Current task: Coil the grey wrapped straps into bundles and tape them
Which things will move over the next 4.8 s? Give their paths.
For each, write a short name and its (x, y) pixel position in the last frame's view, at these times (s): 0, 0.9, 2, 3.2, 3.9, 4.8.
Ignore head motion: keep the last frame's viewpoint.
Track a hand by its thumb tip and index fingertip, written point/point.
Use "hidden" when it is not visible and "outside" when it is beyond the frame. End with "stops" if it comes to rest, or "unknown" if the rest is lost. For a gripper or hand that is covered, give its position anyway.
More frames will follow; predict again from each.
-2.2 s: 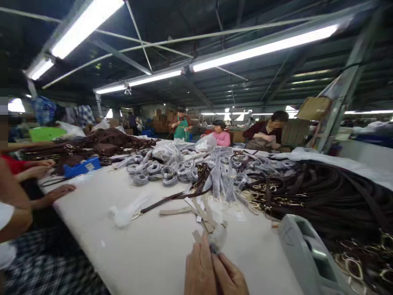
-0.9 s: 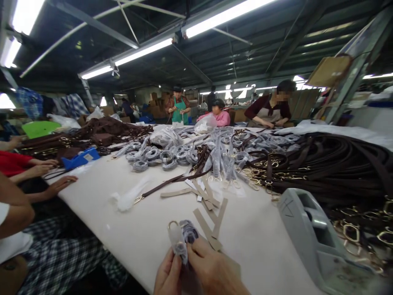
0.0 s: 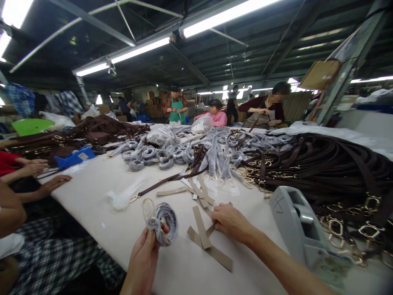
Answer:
coiled grey wrapped strap with gold clasps: (163, 223) (203, 213) (201, 215) (207, 216) (219, 208) (213, 205)
beige and white paper strip: (212, 228) (215, 229) (227, 253) (227, 265) (237, 254) hidden
left hand: (156, 227)/(163, 226) (201, 220)/(206, 220) (203, 218)/(205, 222) (204, 212)/(207, 223) (220, 216)/(224, 213) (215, 209)/(218, 210)
right hand: (218, 227)/(214, 229) (209, 226)/(212, 232) (206, 231)/(204, 225) (201, 234)/(199, 234) (212, 216)/(210, 213) (211, 210)/(211, 213)

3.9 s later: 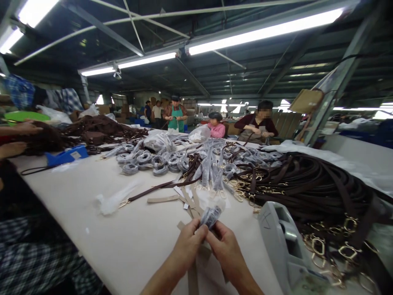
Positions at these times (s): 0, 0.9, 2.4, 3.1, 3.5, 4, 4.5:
coiled grey wrapped strap with gold clasps: (209, 219) (204, 216) (203, 215) (199, 216) (201, 218) stops
left hand: (209, 227)/(214, 224) (205, 219)/(208, 221) (201, 216)/(206, 216) (197, 216)/(200, 214) (201, 219)/(206, 218) (201, 219)/(206, 217) (199, 214)/(203, 217)
right hand: (201, 227)/(200, 224) (201, 221)/(201, 223) (202, 219)/(203, 228) (199, 227)/(200, 232) (204, 228)/(203, 234) (201, 228)/(205, 232) (207, 221)/(203, 223)

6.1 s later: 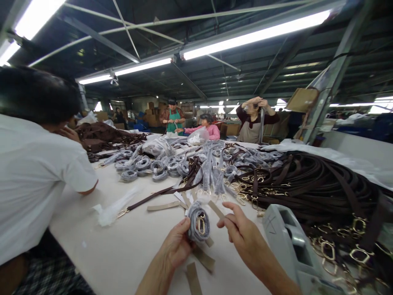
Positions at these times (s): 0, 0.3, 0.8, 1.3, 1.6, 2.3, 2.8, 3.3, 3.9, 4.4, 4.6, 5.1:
coiled grey wrapped strap with gold clasps: (198, 223) (197, 223) (202, 228) (203, 233) (200, 232) (203, 234) (207, 235) (212, 228) (219, 230) (216, 234) (215, 239) (218, 238)
beige and white paper strip: (217, 211) (218, 228) (212, 236) (213, 235) (212, 234) (212, 237) (233, 263) (231, 258) (227, 262) (226, 263) (228, 260) (234, 262)
left hand: (192, 217)/(194, 218) (191, 216)/(194, 220) (201, 222)/(203, 228) (204, 226)/(205, 231) (203, 228)/(200, 232) (207, 229)/(202, 235) (210, 233)/(205, 237) (209, 230)/(207, 232) (215, 239)/(214, 226) (217, 253)/(220, 226) (213, 258)/(219, 241) (223, 259)/(224, 256)
right hand: (227, 216)/(220, 208) (221, 230)/(224, 243) (219, 234)/(221, 248) (219, 238)/(221, 247) (218, 238)/(217, 244) (214, 239)/(217, 247) (212, 241)/(210, 243) (211, 232)/(215, 230) (225, 257)/(215, 254) (225, 259)/(214, 257) (226, 257)/(218, 258) (230, 261)/(227, 269)

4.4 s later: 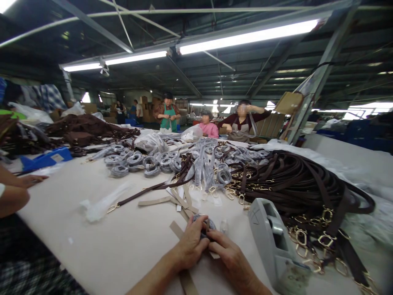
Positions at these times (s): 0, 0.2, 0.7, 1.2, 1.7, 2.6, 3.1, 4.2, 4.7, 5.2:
coiled grey wrapped strap with gold clasps: (206, 227) (205, 232) (207, 230) (209, 235) (209, 235) (205, 231) (207, 232) (212, 233) (212, 234) (211, 203)
beige and white paper strip: (214, 252) (216, 250) (221, 251) (228, 263) (225, 253) (214, 242) (215, 242) (222, 233) (225, 231) (224, 235)
left hand: (205, 244)/(209, 219) (201, 249)/(207, 232) (211, 249)/(212, 247) (205, 231)/(209, 234) (206, 229)/(208, 235) (213, 245)/(211, 243) (214, 252)/(213, 249) (209, 251)/(215, 242) (210, 249)/(215, 248) (209, 205)/(209, 209)
right hand: (213, 249)/(203, 248) (214, 247)/(206, 248) (217, 250)/(214, 258) (219, 263)/(217, 265) (219, 247)/(213, 251) (213, 236)/(210, 238) (216, 235)/(216, 241) (221, 225)/(217, 232) (225, 219)/(224, 228) (225, 237)/(227, 243)

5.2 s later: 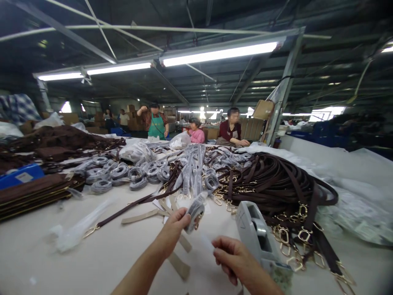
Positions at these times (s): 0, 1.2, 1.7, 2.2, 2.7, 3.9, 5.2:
coiled grey wrapped strap with gold clasps: (196, 213) (194, 226) (188, 220) (187, 221) (189, 232) (191, 249) (189, 256)
beige and white paper strip: (210, 247) (206, 249) (199, 242) (188, 234) (185, 218) (194, 232) (197, 258)
left hand: (193, 216)/(195, 220) (195, 225)/(197, 229) (190, 228)/(191, 231) (186, 224)/(186, 230) (195, 240)/(201, 242) (193, 252)/(194, 219) (197, 242)/(197, 244)
right hand: (210, 249)/(213, 255) (197, 226)/(200, 240) (194, 236)/(195, 241) (199, 236)/(188, 235) (195, 235)/(191, 240) (195, 238)/(197, 242) (203, 254)/(190, 255)

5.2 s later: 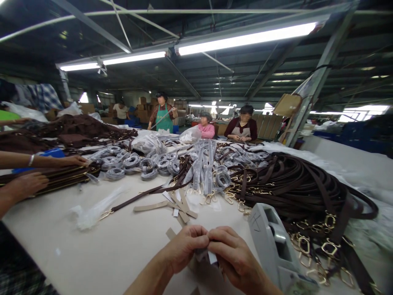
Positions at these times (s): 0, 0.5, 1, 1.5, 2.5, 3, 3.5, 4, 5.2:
coiled grey wrapped strap with gold clasps: (203, 252) (215, 225) (214, 232) (219, 234) (220, 226) (211, 226) (215, 233) (221, 241) (214, 233)
beige and white paper strip: (211, 256) (212, 238) (209, 239) (209, 246) (214, 232) (208, 228) (212, 232) (217, 236) (210, 231)
piece of clear tape: hidden hidden hidden hidden hidden (308, 276) outside (218, 238) (211, 232)
left hand: (212, 240)/(210, 241) (214, 227)/(209, 228) (215, 238)/(212, 239) (217, 245)/(214, 245) (219, 231)/(216, 233) (213, 227)/(208, 227) unknown
right hand: (217, 253)/(204, 252) (233, 255)/(225, 240) (215, 243)/(215, 255) (217, 241)/(221, 248) (283, 240)/(287, 252) (311, 277)/(323, 293) outside (220, 241)/(230, 259) (213, 235)/(223, 242)

